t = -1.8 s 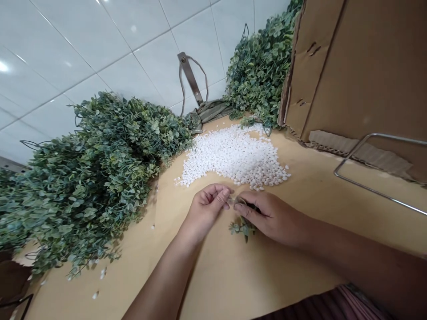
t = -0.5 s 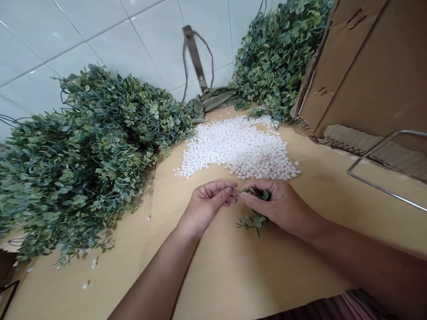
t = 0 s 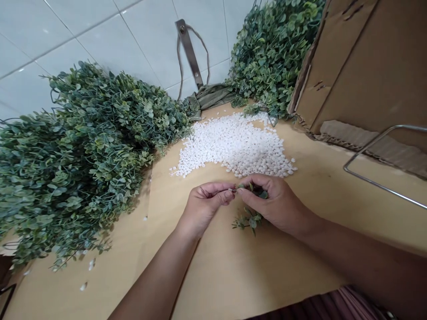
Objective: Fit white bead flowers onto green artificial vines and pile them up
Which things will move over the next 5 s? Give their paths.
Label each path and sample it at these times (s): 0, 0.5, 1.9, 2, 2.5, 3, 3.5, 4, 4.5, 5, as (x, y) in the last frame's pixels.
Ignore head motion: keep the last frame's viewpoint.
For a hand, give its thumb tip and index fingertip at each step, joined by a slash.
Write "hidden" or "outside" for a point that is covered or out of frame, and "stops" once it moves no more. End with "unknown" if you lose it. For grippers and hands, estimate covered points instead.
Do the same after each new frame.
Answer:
green artificial vine sprig: (250, 213) (248, 214) (250, 213) (250, 210) (234, 221) (242, 218) (243, 214) (243, 213) stops
white bead flower: (234, 190) (235, 190) (235, 186) (236, 181) (206, 204) (228, 224) (227, 227) (227, 224) stops
left hand: (239, 193)/(234, 187) (239, 192)/(236, 186) (241, 191)/(238, 183) (239, 193)/(236, 183) (246, 206)/(244, 201) (239, 199)/(241, 193) (207, 177)/(210, 173) (204, 164)/(206, 165) (199, 168)/(203, 169) (223, 185)/(222, 185)
right hand: (240, 191)/(238, 198) (241, 189)/(238, 197) (242, 187)/(243, 195) (243, 182)/(245, 191) (279, 157)/(273, 205) (240, 205)/(236, 200) (242, 196)/(245, 209) (238, 194)/(247, 206) stops

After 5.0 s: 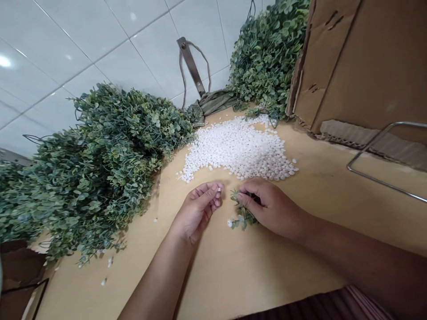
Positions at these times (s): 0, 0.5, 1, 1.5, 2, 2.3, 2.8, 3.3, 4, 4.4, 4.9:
green artificial vine sprig: (243, 212) (244, 216) (245, 219) (246, 220) (248, 221) (248, 222) (248, 205) (236, 222) (242, 215) stops
white bead flower: (230, 223) (232, 229) (233, 234) (234, 234) (235, 233) (235, 234) (244, 219) hidden hidden hidden hidden
white bead flower: (219, 189) (230, 193) (232, 194) (233, 195) (237, 198) (238, 198) (239, 182) hidden hidden hidden hidden
left hand: (224, 188)/(224, 187) (233, 192)/(232, 187) (238, 196)/(234, 193) (238, 197)/(235, 194) (243, 199)/(237, 198) (246, 201)/(238, 199) (241, 198)/(239, 189) (243, 198)/(240, 197) (215, 178)/(219, 174) (212, 169)/(216, 170) (233, 197)/(231, 194)
right hand: (238, 195)/(247, 207) (240, 197)/(243, 208) (240, 199)/(243, 210) (242, 199)/(246, 209) (242, 199)/(247, 209) (242, 198)/(246, 209) (242, 188)/(241, 193) (246, 185)/(249, 198) (238, 191)/(241, 203) (238, 194)/(239, 204) (235, 197)/(234, 204)

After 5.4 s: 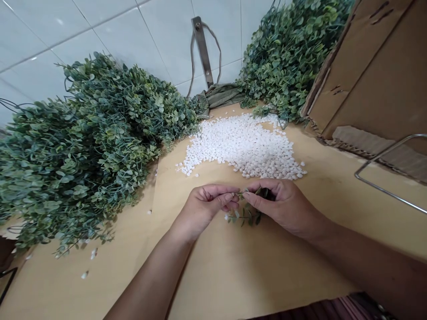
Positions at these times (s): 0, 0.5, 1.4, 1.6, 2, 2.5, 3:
white bead flower: (236, 196) (238, 191) stops
left hand: (240, 196)/(240, 193) (244, 193)/(240, 188) stops

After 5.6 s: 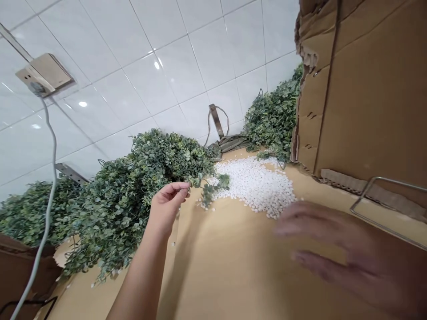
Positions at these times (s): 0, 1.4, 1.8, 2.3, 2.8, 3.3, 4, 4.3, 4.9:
green artificial vine sprig: (208, 190) (214, 190) (197, 193) (189, 196) stops
small green leafy sprig: (222, 182) (222, 182) (222, 182) (238, 187) (188, 181) hidden hidden hidden hidden
branched green artificial vine: hidden (291, 190) (285, 196) (286, 196) (286, 198) (283, 204) (267, 247) (259, 247) (260, 248)
left hand: (190, 190)/(187, 185) (206, 182)/(215, 180) (189, 197)/(197, 197) (239, 200)/(235, 201) (190, 189)/(187, 192) (275, 259)/(271, 248) (255, 212)/(251, 208) (248, 212)/(244, 215) (245, 214)/(239, 218)
right hand: (298, 262)/(282, 242) (284, 188)/(281, 187) (278, 193)/(278, 190) (278, 193)/(279, 189) (280, 190)/(280, 190) (277, 183)/(275, 184) (254, 210)/(254, 222) (245, 218)/(249, 222) (245, 230)/(246, 220)

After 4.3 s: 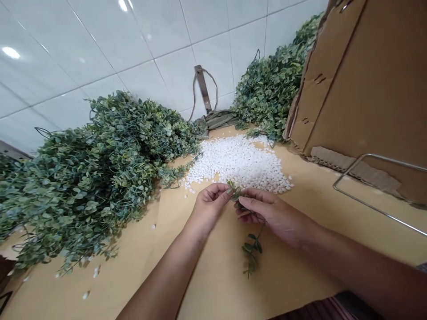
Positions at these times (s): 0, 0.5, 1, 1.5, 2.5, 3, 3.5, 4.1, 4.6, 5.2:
branched green artificial vine: (248, 228) (248, 228) (267, 225) (262, 243) (266, 242) (267, 240) (266, 240) (264, 241) (265, 245) (264, 246)
white bead flower: hidden hidden hidden (228, 189) (238, 195) (243, 196) (244, 197) stops
left hand: (238, 192)/(233, 195) (233, 194)/(226, 198) (243, 220)/(237, 220) (226, 192)/(229, 190) (246, 197)/(241, 194) (247, 198)/(244, 193) (246, 200)/(242, 194) (248, 199)/(243, 195) (250, 200)/(244, 197) (250, 200)/(244, 198)
right hand: (235, 199)/(238, 202) (233, 210)/(234, 200) (252, 179)/(249, 187) (238, 201)/(245, 211) (246, 200)/(247, 208) (248, 199)/(247, 205) (249, 198)/(252, 205) (247, 201)/(251, 206) (245, 203)/(248, 209) (245, 203)/(246, 208)

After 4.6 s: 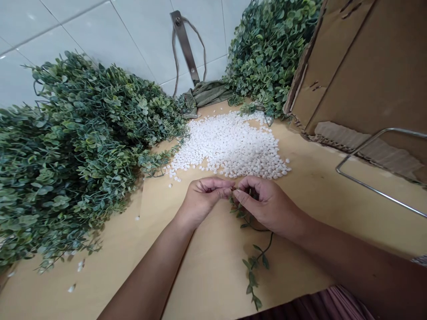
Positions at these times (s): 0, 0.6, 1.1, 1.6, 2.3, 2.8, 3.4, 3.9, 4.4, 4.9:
branched green artificial vine: (255, 241) (254, 241) (251, 239) (248, 238) (248, 236) (246, 236) (245, 234) (233, 234) (224, 249) (230, 241)
white bead flower: (232, 189) (232, 190) (233, 191) (233, 190) (233, 188) (234, 189) (234, 189) (229, 197) (221, 241) (217, 221)
left hand: (239, 190)/(233, 186) (240, 190)/(233, 187) (240, 192)/(235, 188) (240, 192)/(235, 189) (239, 188)/(237, 186) (242, 190)/(237, 188) (245, 188)/(238, 189) (236, 197)/(238, 188) (229, 196)/(224, 194) (231, 198)/(224, 196)
right hand: (234, 193)/(238, 199) (234, 192)/(236, 198) (235, 193)/(235, 199) (235, 191)/(237, 196) (235, 190)/(236, 195) (234, 191)/(237, 196) (234, 189)/(237, 193) (231, 205)/(236, 204) (230, 235)/(220, 244) (225, 208)/(231, 198)

